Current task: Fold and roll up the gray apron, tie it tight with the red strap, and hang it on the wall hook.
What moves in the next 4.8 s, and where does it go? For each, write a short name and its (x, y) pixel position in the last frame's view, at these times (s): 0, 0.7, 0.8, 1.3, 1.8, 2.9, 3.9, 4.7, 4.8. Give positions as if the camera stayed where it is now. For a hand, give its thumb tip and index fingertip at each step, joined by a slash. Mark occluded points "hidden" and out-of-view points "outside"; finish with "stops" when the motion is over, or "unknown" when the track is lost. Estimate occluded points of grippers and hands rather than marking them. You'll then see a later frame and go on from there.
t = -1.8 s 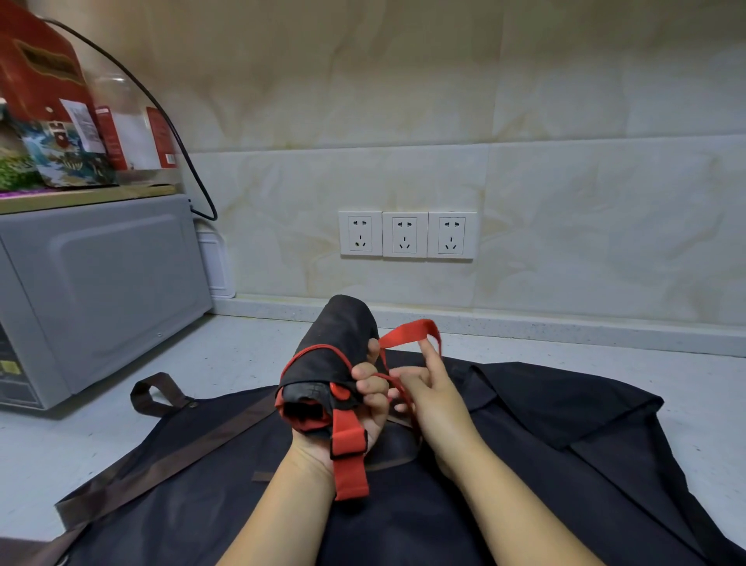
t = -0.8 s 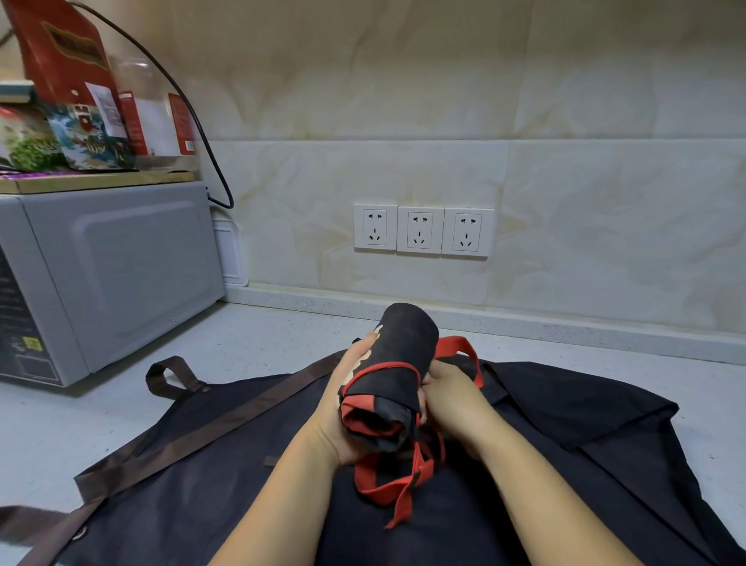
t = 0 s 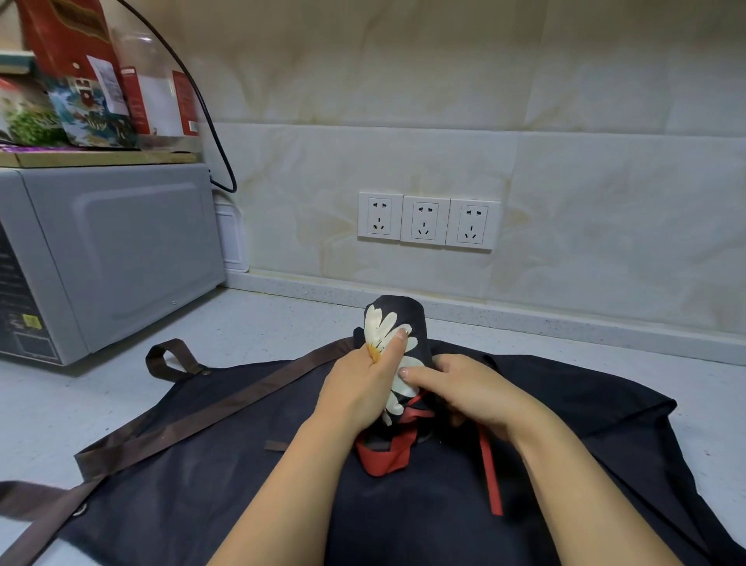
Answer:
gray daisy-print apron with red straps: (394, 359) (409, 370) (415, 396) (420, 399) (410, 399) (415, 401) (416, 400) (417, 387) (417, 386)
left hand: (403, 328)/(420, 346) (398, 330)/(391, 335) (404, 354)/(403, 356) (413, 388)/(422, 364) (415, 359)/(418, 360) (415, 350)/(418, 379) (419, 363)/(411, 364) (405, 358)/(395, 367) (401, 360)/(393, 370)
right hand: (401, 370)/(419, 392) (412, 357)/(439, 394) (415, 370)/(443, 407) (450, 358)/(429, 378) (433, 376)/(421, 373) (425, 347)/(430, 358) (428, 360)/(427, 375) (455, 355)/(477, 372) (460, 364)/(482, 380)

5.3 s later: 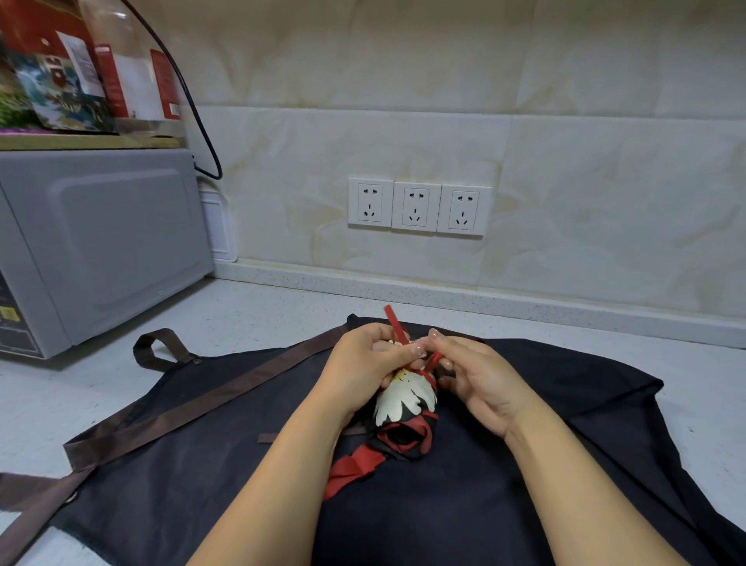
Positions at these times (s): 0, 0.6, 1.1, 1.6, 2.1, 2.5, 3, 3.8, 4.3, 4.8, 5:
gray daisy-print apron with red straps: (407, 399) (406, 399) (405, 403) (407, 407) (421, 396) (420, 394) (411, 395) (447, 391) (494, 361) (517, 351) (516, 357)
left hand: (420, 347)/(412, 350) (424, 346)/(416, 371) (410, 347)/(422, 366) (418, 377)/(425, 364) (424, 358)/(428, 352) (430, 363)/(422, 365) (424, 356)/(414, 370) (406, 378)/(421, 334) (440, 396)/(424, 321) (320, 311)/(319, 321) (359, 320)/(361, 307)
right hand: (427, 332)/(406, 347) (429, 330)/(408, 329) (439, 365)/(431, 371) (434, 376)/(432, 356) (442, 360)/(429, 342) (449, 363)/(443, 375) (429, 367)/(419, 359) (423, 393)/(450, 326) (481, 378)/(475, 289) (493, 359)/(530, 295) (490, 349)/(523, 312)

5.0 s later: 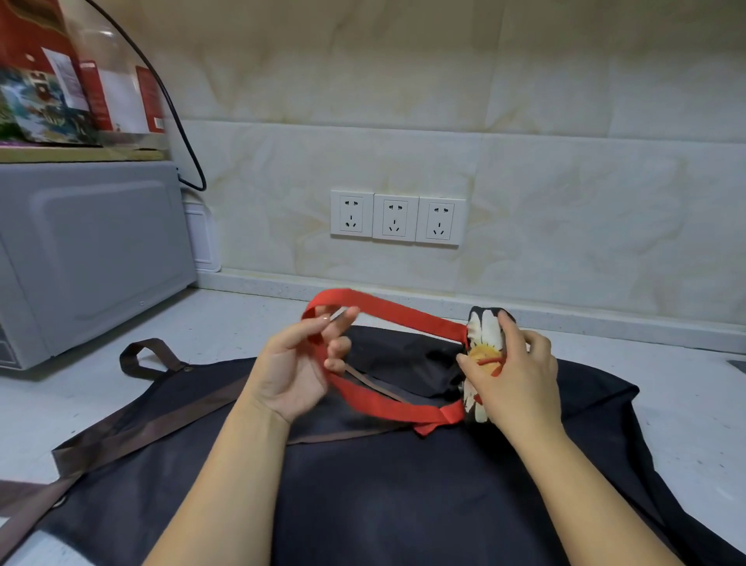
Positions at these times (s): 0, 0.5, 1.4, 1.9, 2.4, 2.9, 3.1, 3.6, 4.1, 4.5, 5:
gray daisy-print apron with red straps: (485, 357) (461, 359) (430, 477) (335, 527) (149, 514) (179, 282) (136, 258) (12, 334) outside hidden hidden
left hand: (337, 324)/(340, 312) (357, 332)/(376, 318) (320, 225)/(319, 243) (206, 127)/(221, 183) (149, 88)/(156, 150) (119, 78)/(132, 109) (67, 66)/(88, 97) outside/(12, 123) outside unknown
right hand: (463, 351)/(494, 316) (474, 355)/(478, 331) (457, 186)/(460, 218) (441, 140)/(445, 178) (276, 108)/(267, 112) (181, 77)/(177, 75) (122, 75)/(111, 70) (17, 102)/outside outside unknown

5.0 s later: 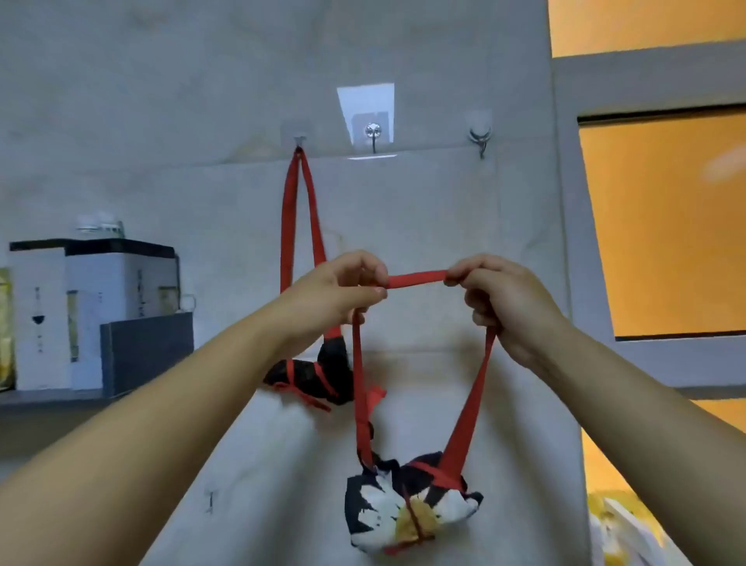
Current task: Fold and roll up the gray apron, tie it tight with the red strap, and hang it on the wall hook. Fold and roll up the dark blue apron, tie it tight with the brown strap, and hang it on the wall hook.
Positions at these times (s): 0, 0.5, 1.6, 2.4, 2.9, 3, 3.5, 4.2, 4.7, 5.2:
gray daisy-print apron with red straps: (410, 508) (408, 358) (382, 359) hidden hidden hidden hidden hidden hidden hidden
left hand: (378, 291)/(388, 286) (356, 184)/(376, 162) (400, 246)/(408, 209) unknown
right hand: (466, 282)/(446, 275) (436, 163)/(404, 157) (424, 243)/(422, 208) unknown

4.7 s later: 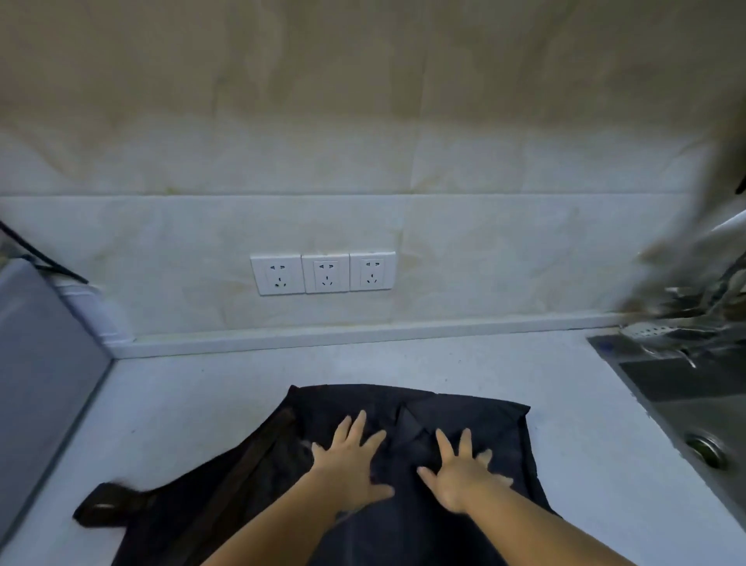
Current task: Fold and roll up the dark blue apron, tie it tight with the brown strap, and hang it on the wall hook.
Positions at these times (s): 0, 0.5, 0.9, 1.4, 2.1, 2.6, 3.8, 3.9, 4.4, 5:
dark blue apron with brown straps: (396, 513) (396, 513) (391, 480) (404, 495) (401, 500) (397, 499) (395, 495) (391, 495) (392, 495) (358, 501)
left hand: (390, 485)/(383, 427) (393, 437)/(381, 414) (386, 422)/(383, 424) (424, 484)/(423, 485) (430, 503)/(415, 469) (436, 498)/(401, 450) (423, 487)/(399, 450) (423, 486)/(399, 449) (419, 482)/(398, 448) (282, 435)/(272, 450)
right hand: (422, 461)/(443, 423) (430, 450)/(435, 426) (450, 429)/(455, 404) (509, 398)/(500, 395) (526, 389)/(520, 391) (536, 414)/(533, 417) (527, 391)/(518, 382) (530, 380)/(526, 359) (483, 439)/(488, 409) (387, 472)/(389, 434)

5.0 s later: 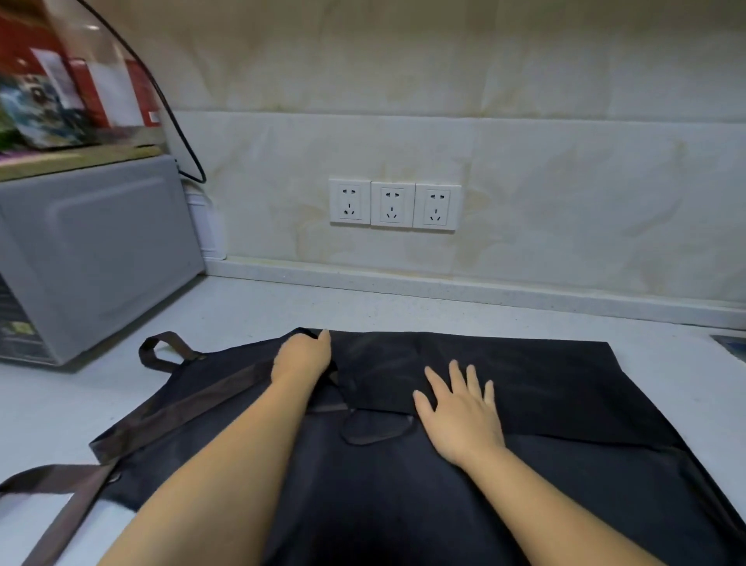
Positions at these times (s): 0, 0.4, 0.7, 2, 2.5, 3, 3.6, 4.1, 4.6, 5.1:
dark blue apron with brown straps: (390, 473) (381, 464) (383, 465) (425, 464) (443, 469) (444, 486) (431, 466) (436, 456) (439, 435) (432, 420)
left hand: (323, 332)/(311, 351) (307, 339)/(297, 332) (374, 364)/(364, 346) (424, 395)/(408, 361) (436, 386)/(422, 367) (450, 486)/(426, 421) (427, 479)/(420, 427) (422, 474)/(423, 422) (390, 484)/(453, 404) (390, 400)/(403, 425)
right hand: (422, 387)/(432, 361) (422, 386)/(425, 361) (444, 388)/(445, 372) (454, 368)/(470, 346) (505, 395)/(517, 370) (445, 510)/(464, 438) (429, 451)/(443, 435) (408, 539)/(435, 515) (436, 417)/(450, 438) (462, 386)/(476, 442)

